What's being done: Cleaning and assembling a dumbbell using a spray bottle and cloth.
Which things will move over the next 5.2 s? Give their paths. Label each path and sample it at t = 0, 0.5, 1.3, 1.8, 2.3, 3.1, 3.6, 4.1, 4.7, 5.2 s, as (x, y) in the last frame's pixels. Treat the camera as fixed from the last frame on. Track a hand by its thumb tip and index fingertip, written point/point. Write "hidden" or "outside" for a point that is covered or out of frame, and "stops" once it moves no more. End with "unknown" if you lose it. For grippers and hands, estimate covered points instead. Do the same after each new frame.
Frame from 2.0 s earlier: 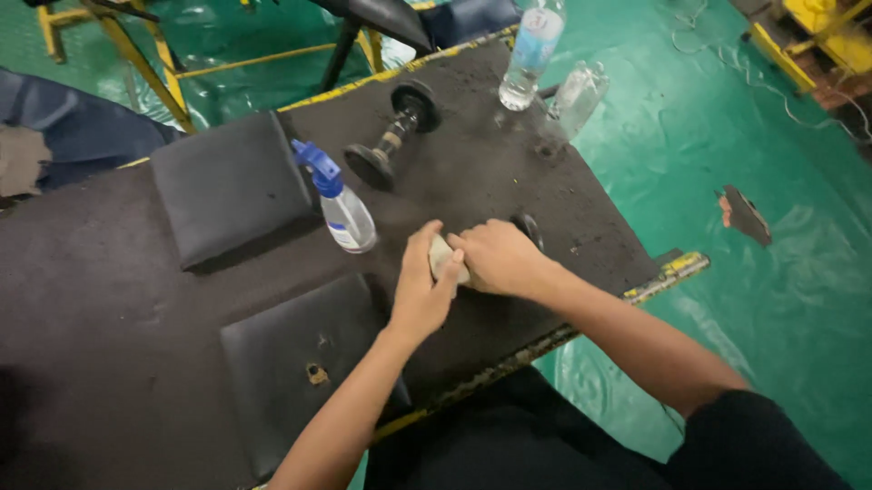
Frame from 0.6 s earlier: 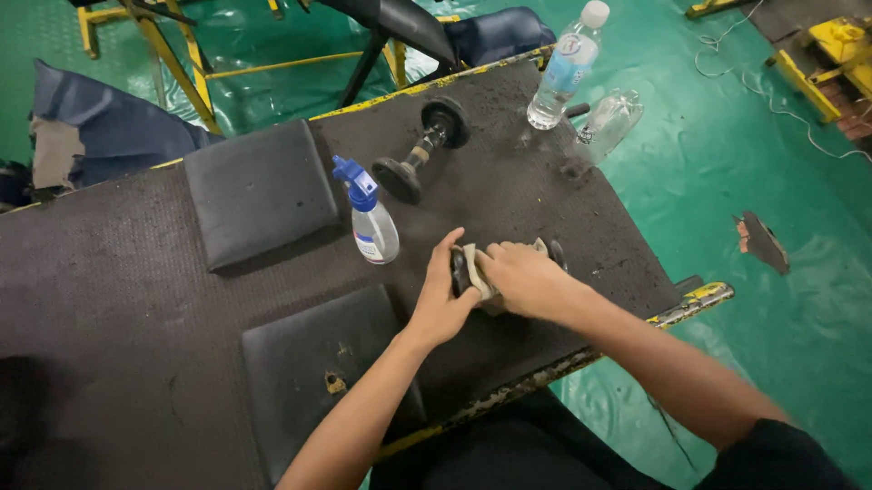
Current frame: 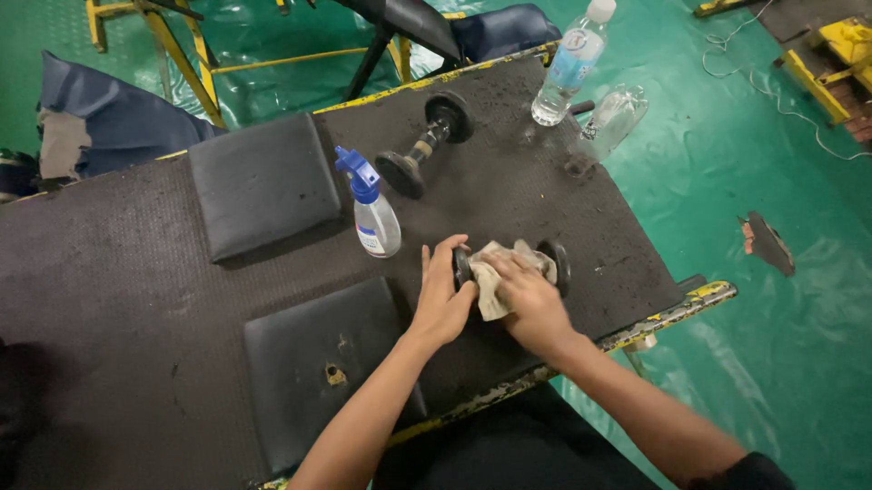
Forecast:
beige cleaning cloth: (504, 275) (476, 269) (523, 325) (475, 276) (508, 322) (515, 280) (562, 243) (534, 297) (547, 241) (520, 225)
left hand: (470, 283)/(465, 238) (473, 281)/(454, 228) (473, 268)/(459, 234) (464, 276)/(452, 229) (472, 267)/(458, 233) (467, 266)/(456, 233) (466, 268)/(458, 237) (468, 277)/(462, 243) (476, 277)/(449, 239) (509, 277)/(452, 218)
right hand: (498, 301)/(491, 269) (483, 294)/(475, 248) (534, 357)/(531, 331) (486, 293)/(473, 252) (519, 347)/(498, 308) (498, 304)/(482, 264) (542, 278)/(551, 241) (549, 324)/(532, 295) (535, 254)/(532, 245) (526, 219)/(514, 225)

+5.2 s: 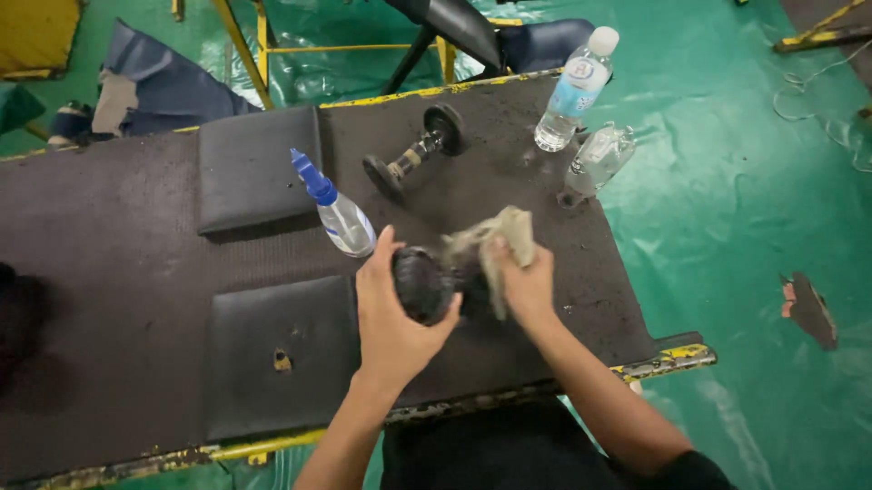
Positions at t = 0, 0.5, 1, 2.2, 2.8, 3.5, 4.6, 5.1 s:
small black dumbbell: (443, 284) (427, 289) (412, 289) (394, 299) (394, 299) hidden (419, 266) (382, 282)
beige cleaning cloth: (496, 245) (474, 257) (451, 288) (505, 289) (488, 275) (381, 294) (422, 311) (464, 246)
spray bottle with blue nozzle: (341, 214) (341, 214) (341, 214) (316, 227) (306, 336) (318, 209) (315, 197) (315, 197)
left hand: (452, 298)/(394, 232) (452, 309)/(377, 233) (412, 318)/(374, 242) (308, 194)/(290, 149) (366, 285)/(363, 305) (332, 192)/(284, 145) (448, 288)/(463, 269) (407, 296)/(415, 253)
right hand: (500, 240)/(491, 244) (461, 254)/(453, 241) (423, 313)/(410, 273) (562, 275)/(526, 253) (527, 255)/(502, 239) (391, 341)/(361, 262) (419, 337)/(395, 301) (471, 218)/(457, 214)

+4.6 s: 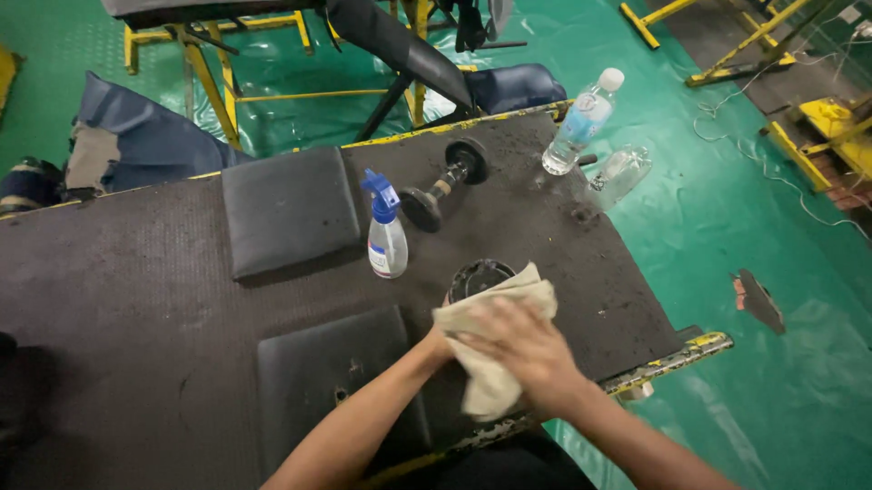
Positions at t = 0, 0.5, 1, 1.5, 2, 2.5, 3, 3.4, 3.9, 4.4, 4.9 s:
small black dumbbell: (480, 291) (477, 304) (483, 311) (483, 311) (483, 311) (483, 311) (473, 313) (466, 314) (458, 315) (465, 317) (468, 311)
beige cleaning cloth: (493, 333) (517, 269) (552, 274) (536, 291) (538, 275) (578, 250) (469, 332) (447, 317) (491, 326) (462, 267) (530, 379)
spray bottle with blue nozzle: (386, 234) (386, 234) (397, 227) (389, 343) (371, 252) (399, 235) stops
left hand: (481, 315)/(491, 295) (471, 321)/(475, 279) (413, 208)/(379, 158) (464, 291)/(453, 312) (403, 205)/(407, 182) (407, 225)/(365, 179) (477, 335)/(482, 298) (473, 328)/(463, 292) (491, 331)/(494, 301) (485, 329)/(485, 299) (487, 328)/(489, 312)
right hand: (489, 359)/(469, 325) (525, 243)/(506, 241) (594, 239)/(538, 225) (572, 251)/(519, 242) (538, 277)/(534, 242) (559, 267)/(561, 264) (471, 371)/(443, 314) (437, 346)/(426, 290) (489, 332)/(472, 299) (471, 282)/(458, 266) (553, 353)/(547, 336)

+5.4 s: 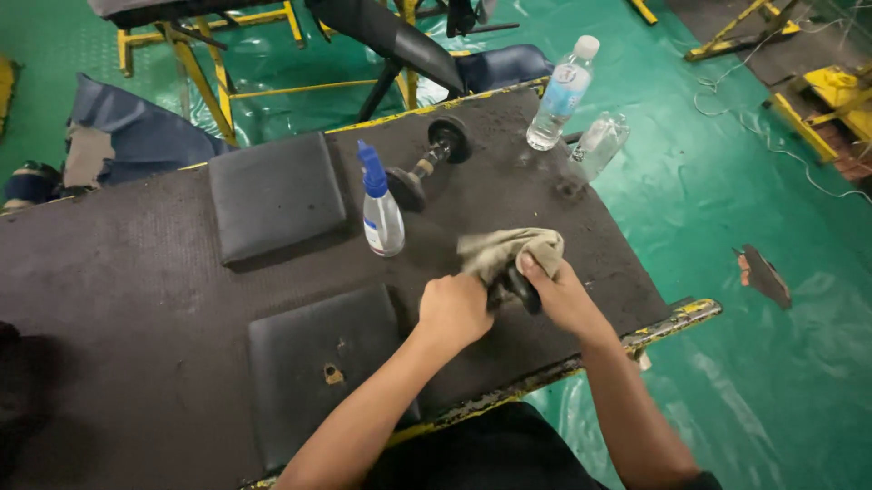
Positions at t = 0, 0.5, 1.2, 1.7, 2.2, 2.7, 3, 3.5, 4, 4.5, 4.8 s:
small black dumbbell: (490, 291) (504, 305) (481, 299) (486, 295) (494, 297) (488, 301) (479, 291) (503, 303) (525, 319) (510, 317) (478, 325)
beige cleaning cloth: (512, 253) (598, 285) (516, 280) (490, 315) (488, 306) (503, 330) (505, 291) (571, 284) (584, 301) (504, 359) (612, 286)
left hand: (485, 311)/(473, 305) (500, 327)/(491, 286) (463, 305)/(452, 261) (455, 292)/(451, 262) (456, 300)/(454, 269) (503, 336)/(485, 247) (503, 306)/(468, 233) (527, 331)/(486, 246) (560, 363)/(498, 280) (514, 334)/(514, 308) (505, 332)/(515, 313)
right hand: (527, 264)/(516, 257) (595, 319)/(590, 290) (487, 315)/(479, 294) (492, 330)/(466, 280) (475, 323)/(475, 308) (483, 323)/(474, 288) (471, 324)/(467, 294) (588, 282)/(564, 258) (543, 304)/(554, 287) (485, 402)/(467, 346) (636, 305)/(576, 264)

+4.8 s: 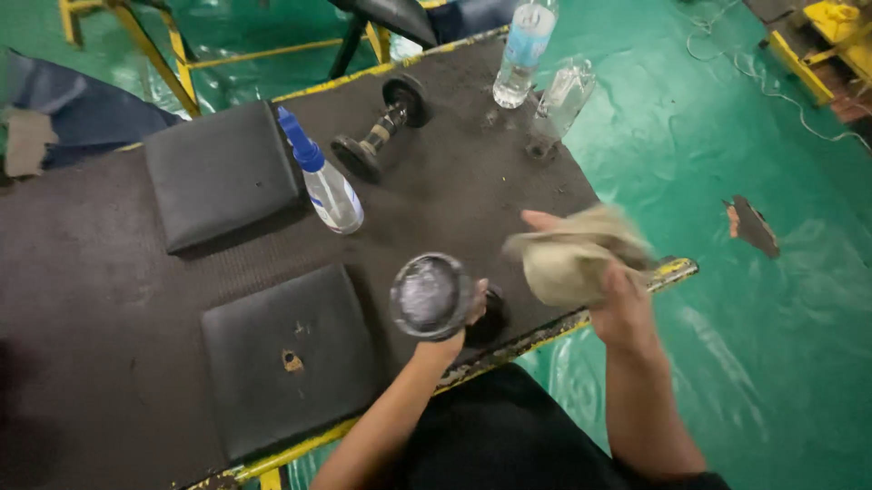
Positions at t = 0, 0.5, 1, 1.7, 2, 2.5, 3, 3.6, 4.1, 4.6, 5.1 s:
small black dumbbell: (447, 302) (470, 301) (517, 300) (499, 293) (529, 337) (432, 327) (396, 331) (356, 385) (202, 414) (148, 359) (96, 373)
beige cleaning cloth: (579, 256) (536, 246) (624, 202) (600, 246) (484, 328) (510, 327) (449, 348) (460, 272) (251, 411) (192, 418) (173, 401)
left hand: (481, 306)/(490, 286) (499, 298)/(485, 318) (543, 292)/(536, 310) (535, 286)/(529, 297) (549, 349)/(531, 300) (453, 334)/(454, 329) (411, 299)/(401, 237) (323, 363)/(342, 383) (184, 401)/(175, 403) (86, 360)/(95, 340) outside
right hand: (603, 275)/(543, 234) (550, 254)/(487, 262) (640, 205)/(575, 178) (643, 282)/(597, 269) (494, 365)/(452, 342) (494, 322)/(464, 291) (427, 382)/(422, 318) (454, 264)/(444, 254) (264, 410)/(208, 401) (101, 486)/(78, 428) (82, 453)/(72, 425)

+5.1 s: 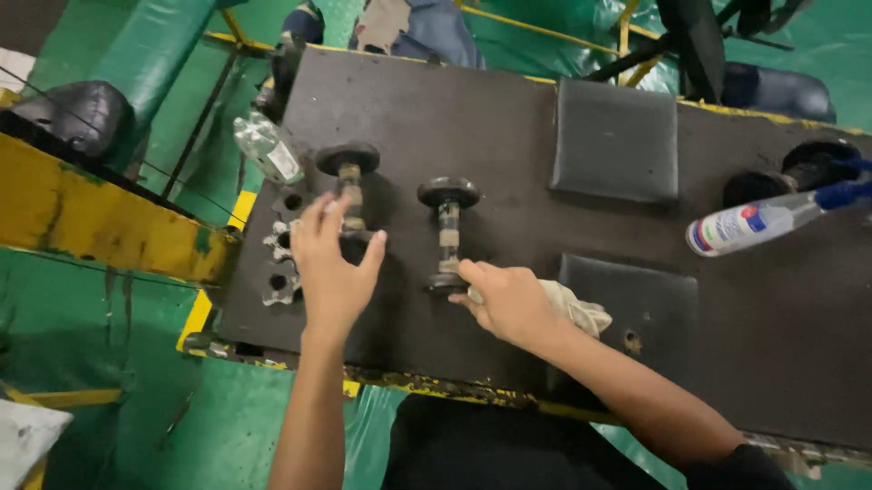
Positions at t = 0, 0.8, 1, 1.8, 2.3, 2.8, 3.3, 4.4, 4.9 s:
small black dumbbell: (448, 237) (407, 183) (407, 182) (414, 183) (412, 177) stops
beige cleaning cloth: (570, 308) (512, 235) (506, 239) (501, 236) (488, 256) (566, 286) (660, 323) (838, 423) (773, 402)
small black dumbbell: (350, 196) (349, 194) (348, 192) (370, 184) (367, 178) stops
left hand: (381, 236)/(353, 201) (374, 234)/(364, 231) (371, 231)/(362, 227) (370, 207)/(362, 213) (374, 215)/(360, 193) (445, 255)/(406, 204) (641, 329)/(643, 314) (829, 409)/(827, 375) (764, 381)/(760, 362)
right hand: (453, 299)/(463, 274) (414, 240)/(422, 217) (412, 238)/(417, 213) (405, 242)/(414, 219) (418, 240)/(413, 194) (543, 236)/(531, 237) (672, 325)/(669, 276) (854, 410)/outside (765, 402)/(779, 387)

